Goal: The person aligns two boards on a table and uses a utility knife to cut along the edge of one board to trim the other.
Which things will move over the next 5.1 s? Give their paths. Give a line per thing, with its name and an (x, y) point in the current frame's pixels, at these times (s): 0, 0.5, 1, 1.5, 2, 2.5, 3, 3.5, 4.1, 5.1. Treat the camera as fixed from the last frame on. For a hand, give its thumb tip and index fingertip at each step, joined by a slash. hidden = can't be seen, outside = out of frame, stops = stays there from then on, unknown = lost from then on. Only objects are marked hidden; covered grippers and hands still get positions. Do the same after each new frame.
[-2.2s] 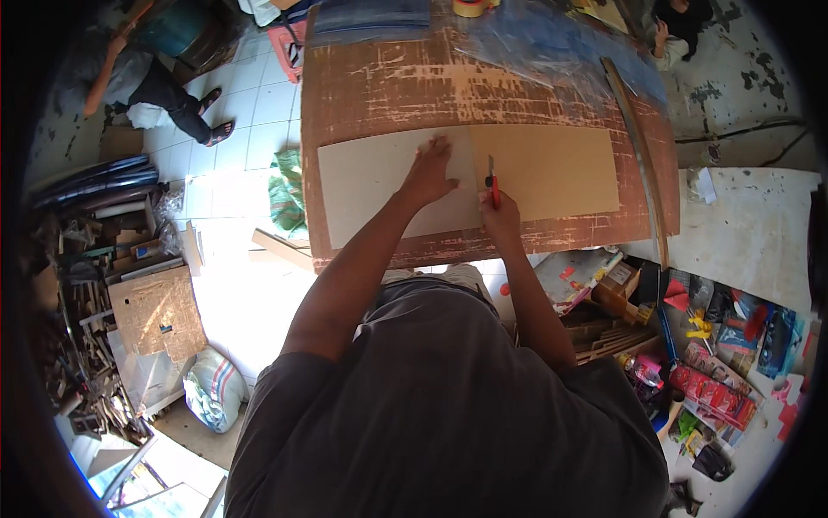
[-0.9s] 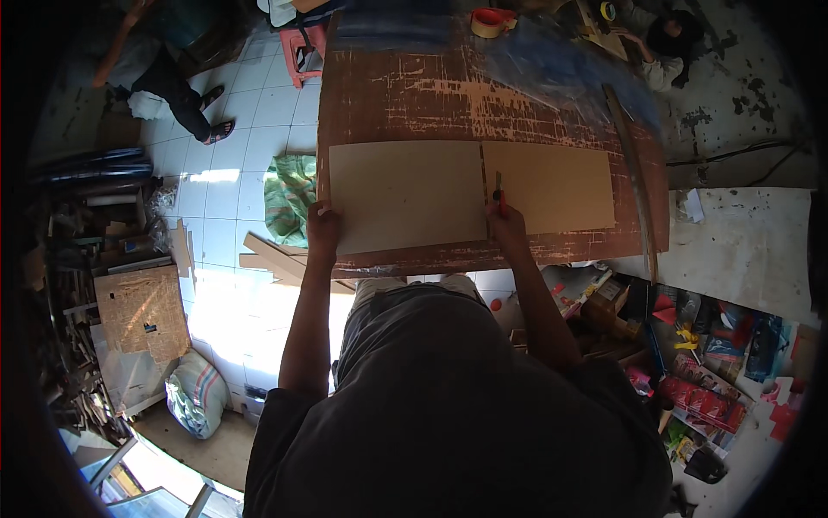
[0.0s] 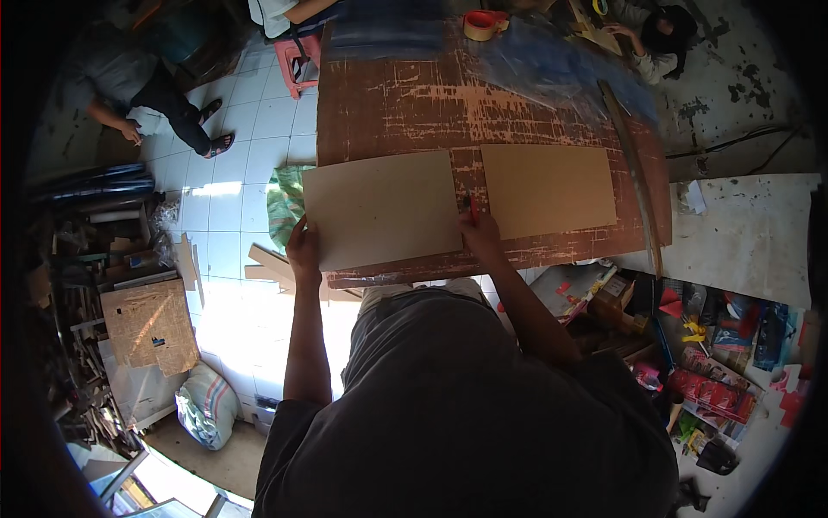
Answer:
grey cardboard sheet: (382, 208) (381, 206) (398, 198) (542, 174) (573, 197) (559, 209) (544, 190) (537, 189) stops
brown cardboard sheet: hidden hidden (317, 220) (375, 152) (391, 96) stops
red utility knife: (472, 207) (472, 202) (499, 194) (612, 235) (617, 265) (634, 234) (611, 193) (601, 189) (599, 190) (603, 185)
left hand: (313, 224)/(309, 215) (308, 226)/(306, 215) (306, 219)/(315, 214) (296, 168)/(304, 165) (303, 98)/(296, 97) (461, 195)/(461, 200) (489, 218)/(482, 208) (480, 212)/(478, 208) stops
right hand: (460, 222)/(465, 219) (459, 219)/(462, 218) (482, 210)/(484, 212) (594, 236)/(590, 239) (610, 265)/(607, 267) (621, 236)/(619, 239) (599, 196)/(601, 198) (590, 198)/(591, 198) stops

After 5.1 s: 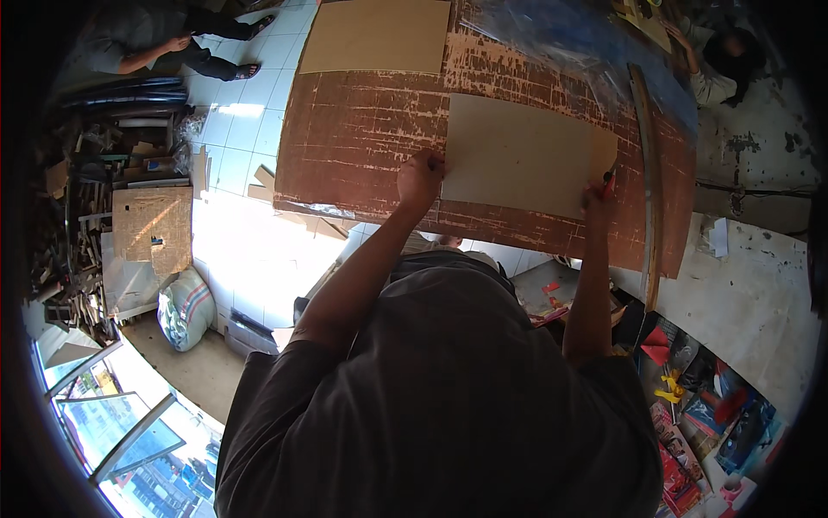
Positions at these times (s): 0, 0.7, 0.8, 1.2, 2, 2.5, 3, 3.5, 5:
grey cardboard sheet: (520, 155) (522, 153) (523, 153) (523, 153) (523, 152) (518, 155) (521, 152) (452, 147) (375, 138)
brown cardboard sheet: (604, 150) (604, 150) (604, 150) (604, 150) (604, 150) (604, 150) (604, 150) (543, 128) (435, 107)
red utility knife: (608, 179) (610, 178) (609, 179) (612, 179) (612, 180) (608, 179) (608, 180) (550, 159) (487, 140)
left hand: (444, 167)/(438, 162) (444, 163)/(440, 162) (445, 163)/(440, 162) (446, 164)/(443, 164) (448, 163)/(441, 162) (444, 162)/(440, 160) (451, 165)/(443, 161) (375, 165)/(371, 162) (307, 163)/(306, 155)
right hand: (587, 186)/(590, 185) (587, 187)/(592, 183) (588, 187)/(592, 184) (591, 186)/(595, 186) (591, 189)/(592, 189) (587, 186)/(590, 186) (588, 185)/(591, 185) (532, 172)/(540, 171) (470, 158)/(476, 159)

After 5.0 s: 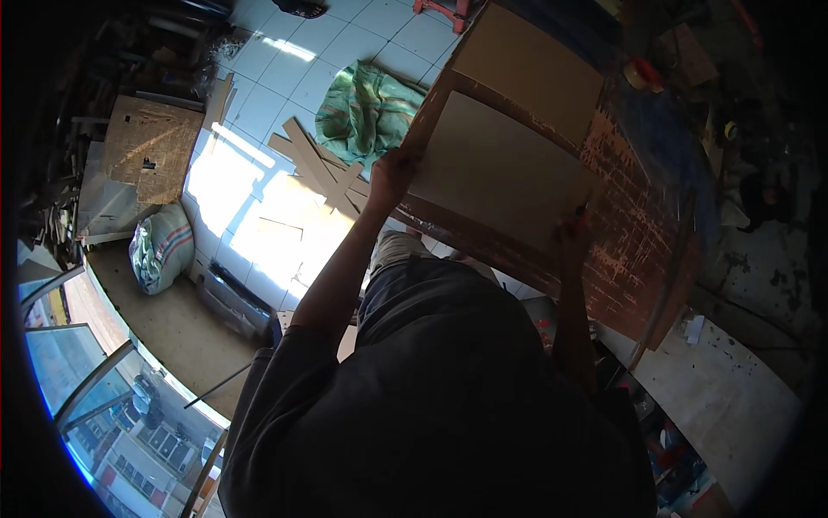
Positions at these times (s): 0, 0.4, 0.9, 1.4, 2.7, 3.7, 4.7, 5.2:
left hand: (416, 165)/(416, 154) (417, 165)/(417, 154) (421, 164)/(418, 156) (422, 162)/(416, 156) (415, 160)/(409, 153) (445, 104)/(437, 99) stops
right hand: (560, 221)/(563, 223) (559, 222)/(561, 220) (560, 225)/(561, 220) (560, 224)/(562, 220) (555, 223)/(553, 221) (557, 223)/(561, 221) (559, 226)/(572, 209) (552, 223)/(566, 209)

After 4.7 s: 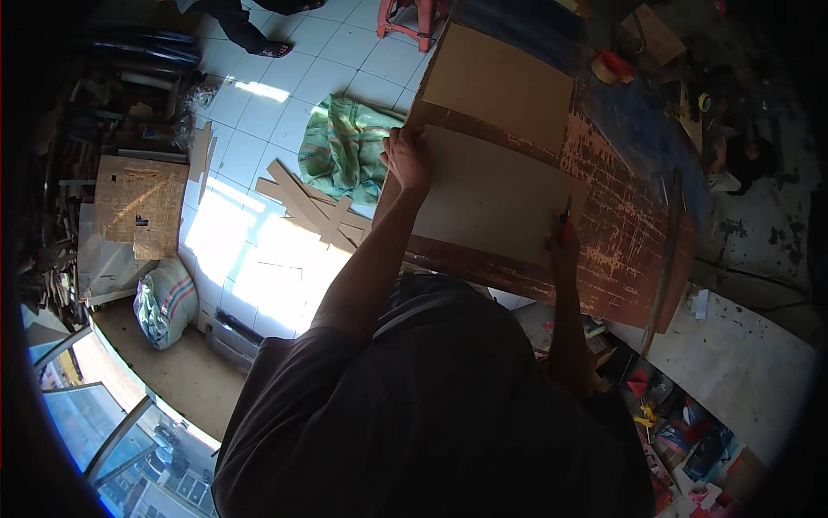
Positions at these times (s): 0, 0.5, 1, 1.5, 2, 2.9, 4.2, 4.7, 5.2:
grey cardboard sheet: (486, 194) (486, 196) (483, 191) (483, 193) (483, 192) (487, 192) (623, 209) (580, 200) (568, 185)
brown cardboard sheet: (574, 199) (574, 201) (572, 202) (575, 202) (575, 204) (578, 204) (655, 186) (600, 163) (579, 141)
red utility knife: (564, 221) (560, 224) (560, 221) (561, 220) (563, 220) (555, 220) hidden (622, 270) (622, 270)
left hand: (424, 135)/(417, 132) (423, 137)/(417, 132) (399, 194)/(396, 189) (396, 226)/(395, 223) (399, 227)/(397, 224) (431, 221)/(417, 214) (577, 192)/(569, 177) (545, 185)/(542, 163) (527, 183)/(519, 165)
right hand: (549, 233)/(560, 214) (542, 232)/(554, 216) (542, 232)/(557, 214) (546, 233)/(560, 214) (544, 232)/(560, 214) (538, 229)/(552, 216) (624, 240)/(637, 220) (612, 200)/(612, 187) (605, 193)/(603, 180)

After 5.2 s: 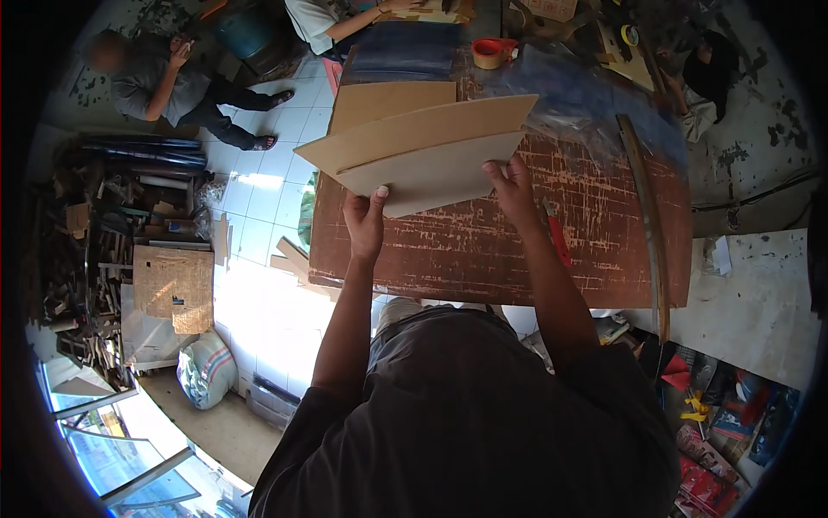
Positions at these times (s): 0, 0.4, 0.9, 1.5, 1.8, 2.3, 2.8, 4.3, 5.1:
grey cardboard sheet: (433, 174) (435, 168) (436, 171) (449, 159) (449, 170) (438, 161) (446, 159) (479, 160) (461, 168)
brown cardboard sheet: (423, 131) (428, 115) (431, 120) (450, 64) (455, 94) (419, 91) (425, 91) (574, 83) (567, 118)
left hand: (384, 187)/(377, 176) (401, 190)/(399, 181) (402, 198)/(404, 193) (402, 162)/(402, 164) (399, 171)/(401, 180) (387, 166)/(394, 176) (396, 169)/(402, 178) (354, 162)/(382, 157) (369, 181)/(382, 188)
right hand: (482, 166)/(481, 155) (475, 166)/(477, 156) (481, 167)/(480, 164) (501, 122)/(493, 122) (497, 133)/(488, 139) (505, 156)/(492, 144) (516, 197)/(507, 177) (559, 153)/(550, 139) (516, 188)/(515, 175)

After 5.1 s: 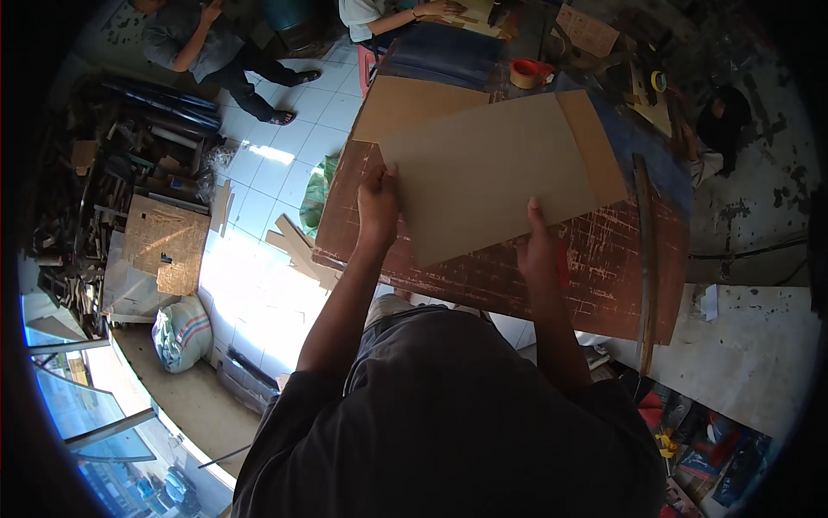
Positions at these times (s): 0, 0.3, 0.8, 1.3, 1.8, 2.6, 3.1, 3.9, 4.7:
grey cardboard sheet: (488, 175) (429, 216) (414, 232) stops
brown cardboard sheet: (594, 148) (529, 208) (499, 224) (501, 210) (502, 205) (499, 206) (500, 207) (499, 205) (497, 223)
left hand: (398, 170)/(408, 179) (350, 203)/(358, 205) (345, 218)/(350, 222) (350, 218)/(347, 227) (346, 219)/(342, 225) (347, 257)/(341, 257) (350, 280)/(350, 282) (412, 242)/(410, 223) (464, 258)/(463, 192)
right hand: (535, 204)/(534, 192) (476, 251)/(474, 243) (522, 243)/(528, 240) (487, 235)/(496, 235) (487, 233)/(497, 234) (484, 234)/(493, 234) (485, 233)/(495, 234) (484, 235)/(493, 235) (540, 245)/(553, 239)

